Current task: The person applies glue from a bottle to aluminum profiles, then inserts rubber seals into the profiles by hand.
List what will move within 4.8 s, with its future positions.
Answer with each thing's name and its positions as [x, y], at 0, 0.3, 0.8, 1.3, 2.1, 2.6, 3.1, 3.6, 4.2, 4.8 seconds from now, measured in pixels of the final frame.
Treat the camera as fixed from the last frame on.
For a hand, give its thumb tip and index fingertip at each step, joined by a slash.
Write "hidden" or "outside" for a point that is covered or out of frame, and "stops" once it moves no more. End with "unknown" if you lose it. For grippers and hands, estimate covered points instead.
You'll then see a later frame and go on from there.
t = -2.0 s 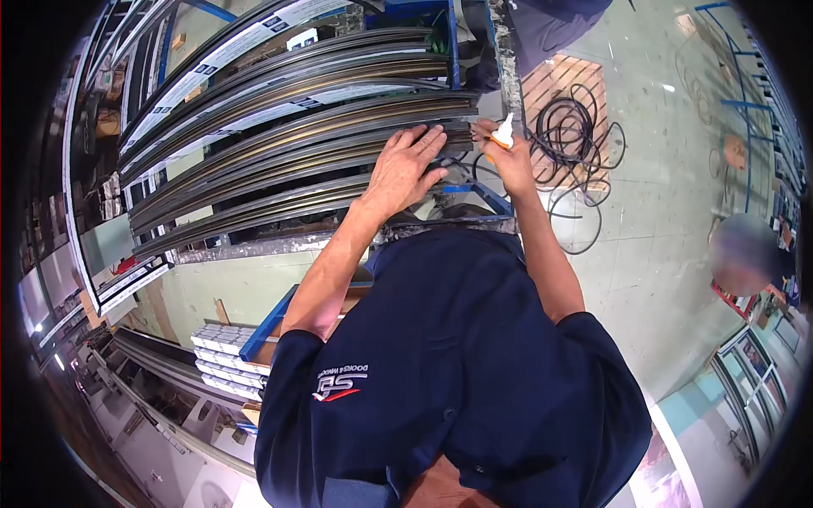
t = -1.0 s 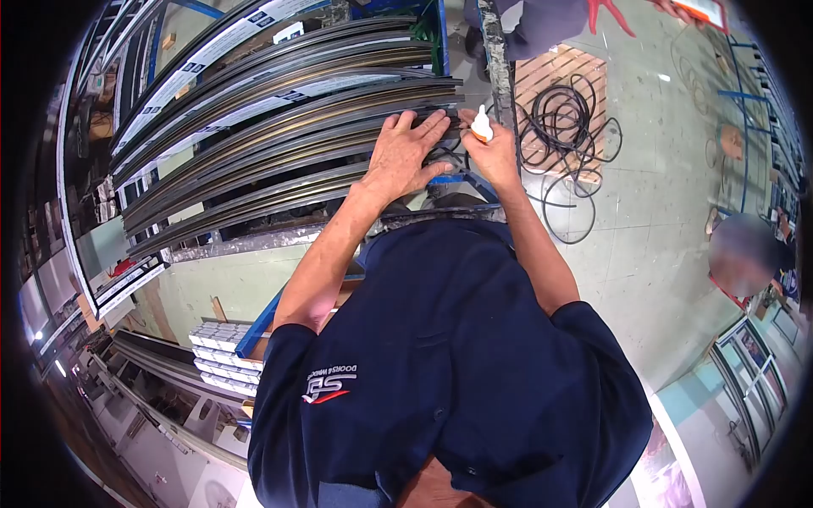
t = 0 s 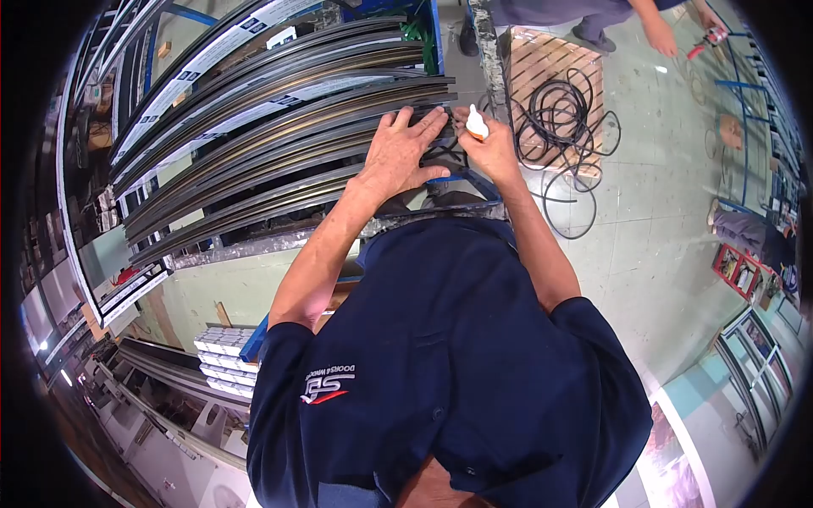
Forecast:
white glue bottle with orange label: [476, 123] [479, 121] [469, 126] [464, 126] [488, 121] [476, 87] [435, 54] [465, 117] [450, 115] [436, 113]
short black rubber seal strip: hidden hidden hidden hidden hidden hidden [388, 87] [350, 92] [338, 74] [341, 72]
left hand: [444, 173]/[444, 116] [440, 175]/[443, 114] [438, 176]/[442, 115] [434, 166]/[425, 109] [432, 169]/[427, 111] [413, 136]/[404, 104] [393, 97]/[392, 77] [352, 80]/[364, 71] [341, 81]/[356, 70] [343, 82]/[359, 70]
right hand: [462, 129]/[460, 112] [466, 127]/[461, 107] [462, 133]/[455, 106] [460, 135]/[453, 107] [469, 127]/[466, 109] [455, 97]/[459, 94] [412, 73]/[427, 64] [453, 126]/[472, 111] [442, 121]/[456, 117] [429, 118]/[443, 112]

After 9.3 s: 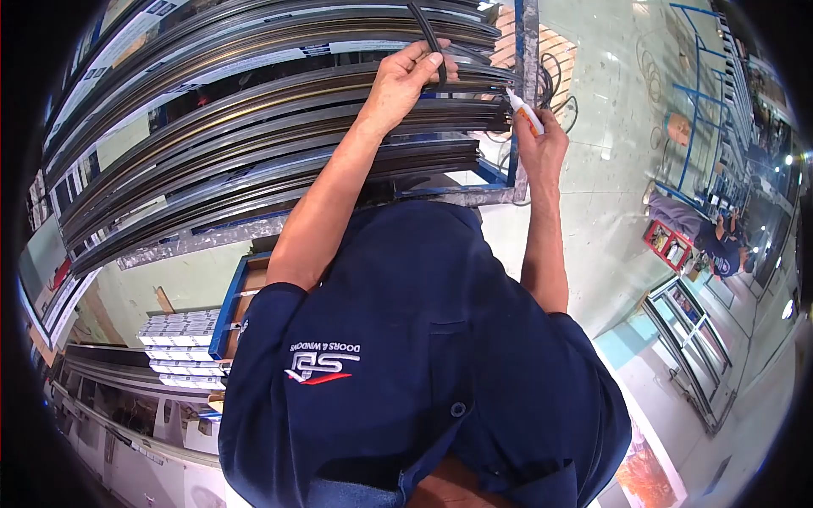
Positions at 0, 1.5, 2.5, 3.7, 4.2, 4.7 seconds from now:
white glue bottle with orange label: [526, 113] [518, 97] [525, 96] [537, 101] [509, 92] [513, 89]
short black rubber seal strip: [431, 39] [488, 66] [486, 71] [487, 61] [476, 57] [477, 58]
left hand: [437, 55]/[449, 44] [478, 81]/[477, 69] [476, 83]/[477, 73] [473, 76]/[473, 81] [461, 63]/[463, 83] [463, 65]/[463, 85]
right hand: [520, 114]/[528, 112] [512, 105]/[522, 100] [520, 101]/[530, 97] [531, 108]/[539, 99] [505, 101]/[515, 89] [508, 98]/[520, 87]

